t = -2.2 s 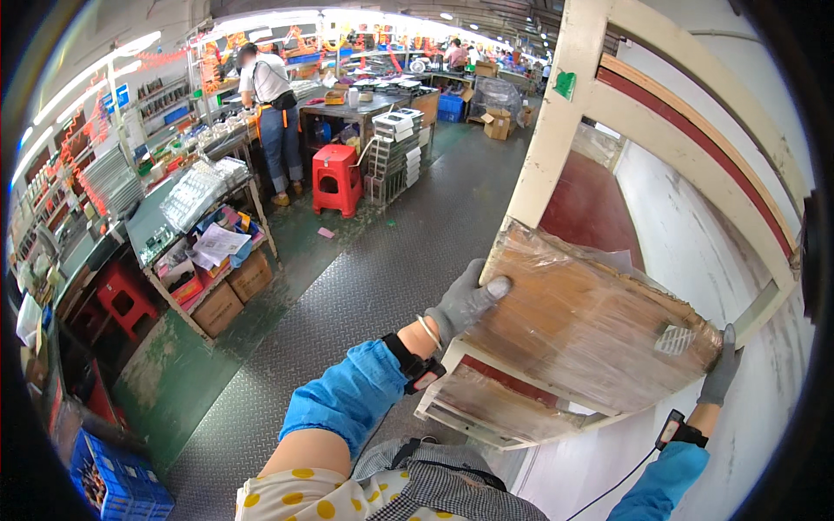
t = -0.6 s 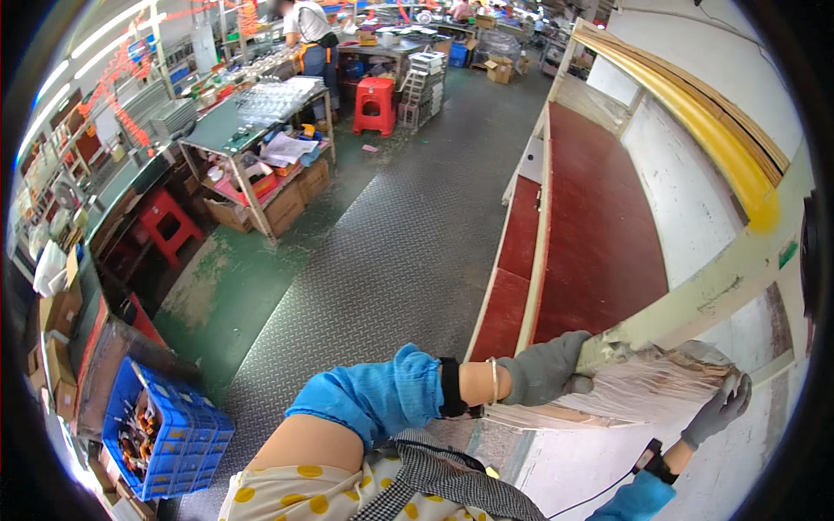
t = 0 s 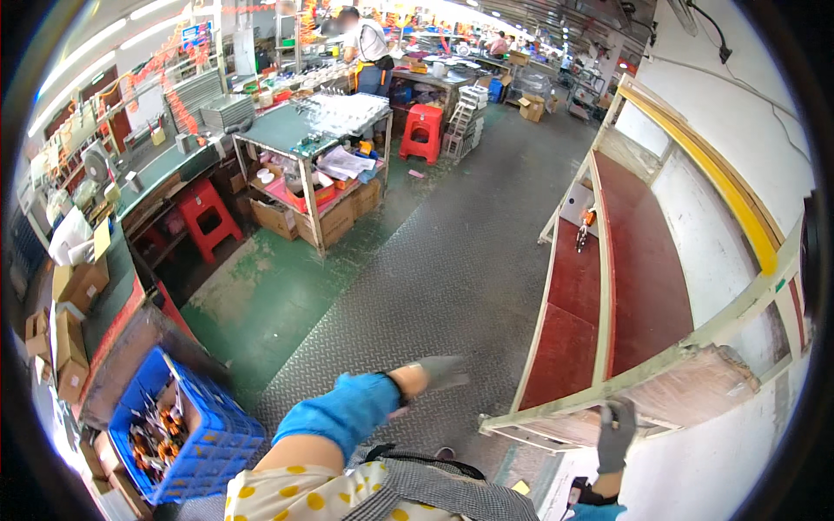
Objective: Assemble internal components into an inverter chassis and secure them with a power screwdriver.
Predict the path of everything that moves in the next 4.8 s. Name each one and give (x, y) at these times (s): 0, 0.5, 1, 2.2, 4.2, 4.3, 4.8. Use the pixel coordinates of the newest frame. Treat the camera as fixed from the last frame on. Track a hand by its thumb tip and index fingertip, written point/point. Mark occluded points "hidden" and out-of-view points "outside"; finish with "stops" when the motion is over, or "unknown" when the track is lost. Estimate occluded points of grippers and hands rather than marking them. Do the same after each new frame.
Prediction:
cream metal trolley with red shelves: (625, 287) (578, 309) stops
silver chassis plate with holes: (227, 102) (227, 102) (227, 102) (227, 102) (154, 120) (147, 122) (154, 143)
left hand: (456, 387)/(454, 369) (227, 414)/(231, 414) (217, 382)/(218, 378) (175, 295)/(185, 298) (147, 120)/(151, 119) (142, 122)/(145, 123) (133, 128)/(129, 123)
right hand: (598, 415)/(603, 410) (402, 369)/(407, 365) (327, 278)/(332, 281) (238, 116)/(236, 118) (210, 112)/(213, 102) (204, 112)/(206, 102) (163, 144)/(160, 148)

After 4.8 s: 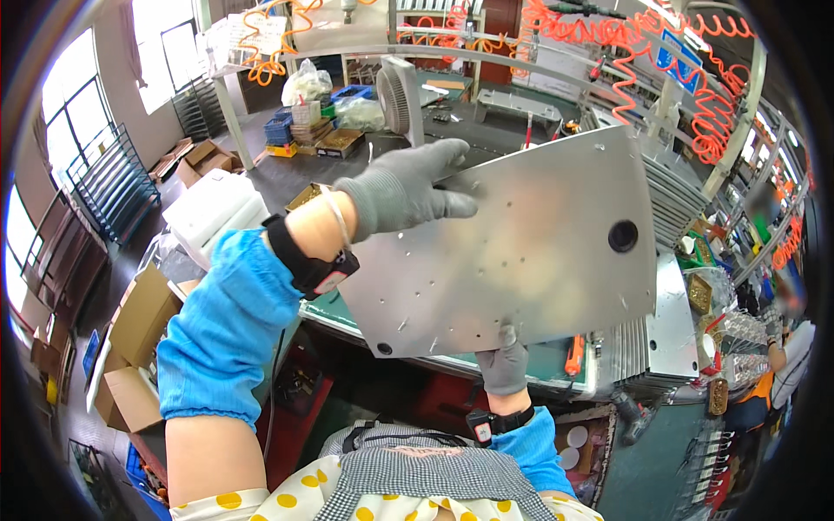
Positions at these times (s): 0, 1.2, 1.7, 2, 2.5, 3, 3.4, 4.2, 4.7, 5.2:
silver chassis plate with holes: (502, 254) (432, 278) stops
left hand: (458, 214)/(462, 161) (308, 384)/(313, 383) (330, 509)/(332, 511) outside outside outside outside (190, 490)/(177, 484) (197, 489)/(183, 476) (197, 491)/(189, 482)
right hand: (511, 328)/(499, 312) (469, 324)/(458, 319) (440, 362)/(434, 360) (406, 374)/(401, 372) (299, 401)/(298, 398) (215, 455)/(215, 453) (219, 464)/(215, 459) (201, 443)/(191, 412) (186, 454)/(185, 421) unknown

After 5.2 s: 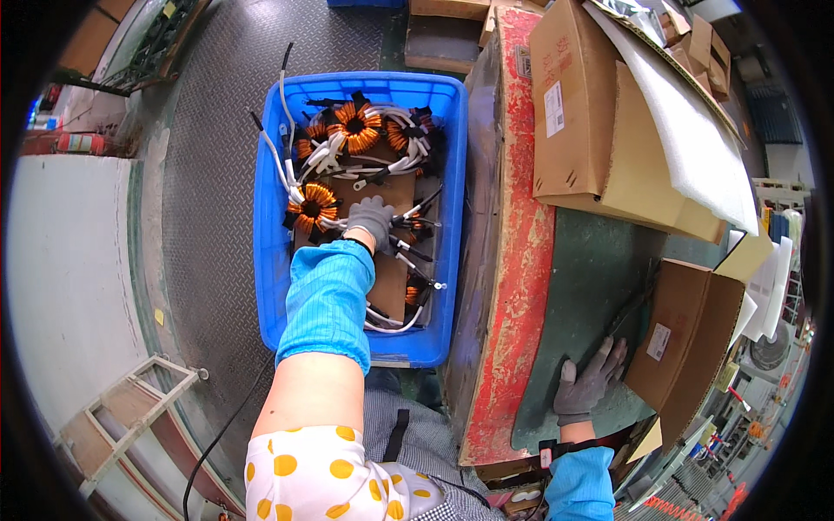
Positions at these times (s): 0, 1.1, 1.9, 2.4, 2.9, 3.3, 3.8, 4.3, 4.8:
pair of copper coils with white leads: (326, 221) (362, 435) (597, 402) (595, 380) (603, 376) stops
bunch of copper coils with white leads: (357, 129) (357, 129) (357, 129) (357, 129) (357, 129) (361, 134) (362, 138) (374, 184) (398, 265)
single copper coil with white leads: (310, 139) (310, 139) (310, 139) (310, 139) (310, 139) (310, 139) (316, 147) (323, 189) (356, 384)
left hand: (388, 248)/(386, 216) (343, 445)/(321, 427) (629, 416)/(649, 378) (324, 282)/(302, 252) (350, 197)/(355, 165) (386, 168)/(382, 165) (375, 195)/(375, 191) (376, 252)/(373, 245) (365, 331)/(384, 306)

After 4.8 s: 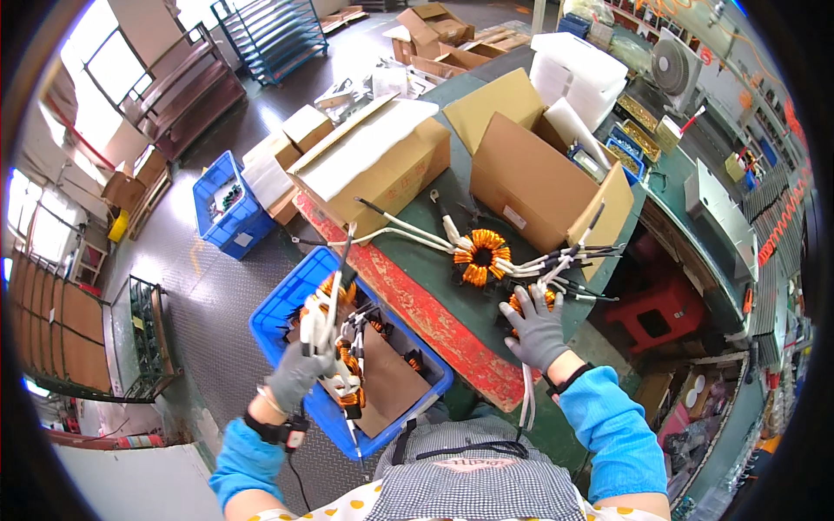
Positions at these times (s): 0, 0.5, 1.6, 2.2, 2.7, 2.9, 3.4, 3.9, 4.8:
bunch of copper coils with white leads: (332, 332) (434, 240) (485, 277) stops
single copper coil with white leads: (349, 388) (396, 393) (357, 354) (349, 351) (281, 377) (247, 359) (551, 413) (698, 422) (704, 461)
left hand: (330, 359)/(334, 348) (445, 195)/(454, 212) (353, 402)/(353, 408) (352, 400)/(354, 402) (291, 426)/(293, 423) (276, 468)/(276, 470) (386, 448)/(385, 453) (637, 460)/(678, 382) (659, 442)/(682, 432)
right hand: (510, 340)/(506, 306) (516, 342)/(518, 310) (517, 327)/(515, 288) (512, 332)/(526, 300) (522, 364)/(519, 334) (498, 401)/(491, 367) (594, 384)/(605, 370) (674, 476)/(685, 464) (653, 466)/(666, 465)

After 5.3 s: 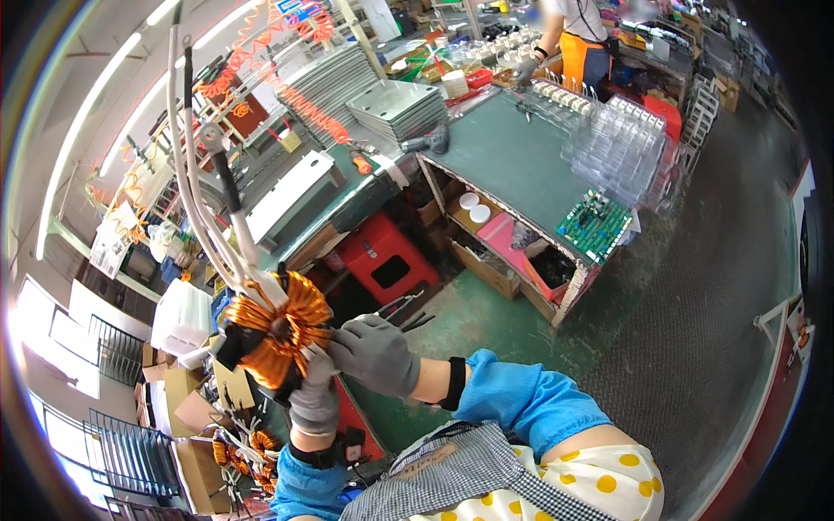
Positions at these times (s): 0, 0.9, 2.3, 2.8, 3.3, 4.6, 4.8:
silver chassis plate with holes: (287, 198) (287, 198) (287, 198) (287, 198) (287, 198) (289, 214) (291, 215)
single copper coil with white leads: (279, 328) (357, 328) (330, 287) (308, 283) (300, 243) hidden hidden
left hand: (308, 356)/(306, 329) (356, 351)/(364, 337) (336, 293)/(334, 295) (321, 285)/(313, 289) (308, 249)/(299, 250) unknown
right hand: (339, 362)/(328, 346) (369, 265)/(364, 269) (327, 245)/(329, 243) (320, 226)/(320, 230) (352, 164)/(355, 177) (333, 175)/(338, 184) (335, 178)/(340, 186)

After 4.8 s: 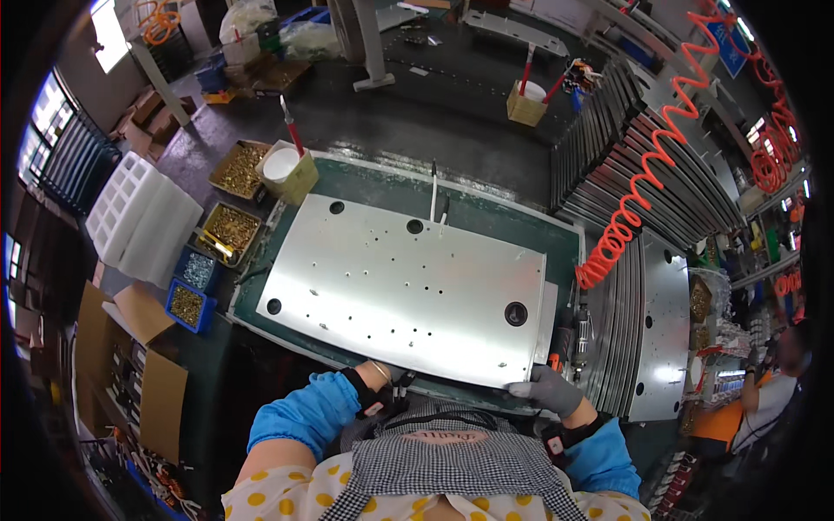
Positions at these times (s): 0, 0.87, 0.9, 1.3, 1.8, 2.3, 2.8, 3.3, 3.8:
right hand: (511, 388)/(501, 377) (515, 384)/(506, 389) (515, 384)/(506, 388) (512, 384)/(503, 386) (508, 392)/(497, 388) (512, 373)/(507, 384) (514, 375)/(513, 387) (586, 335)/(582, 335) (559, 341)/(582, 313)

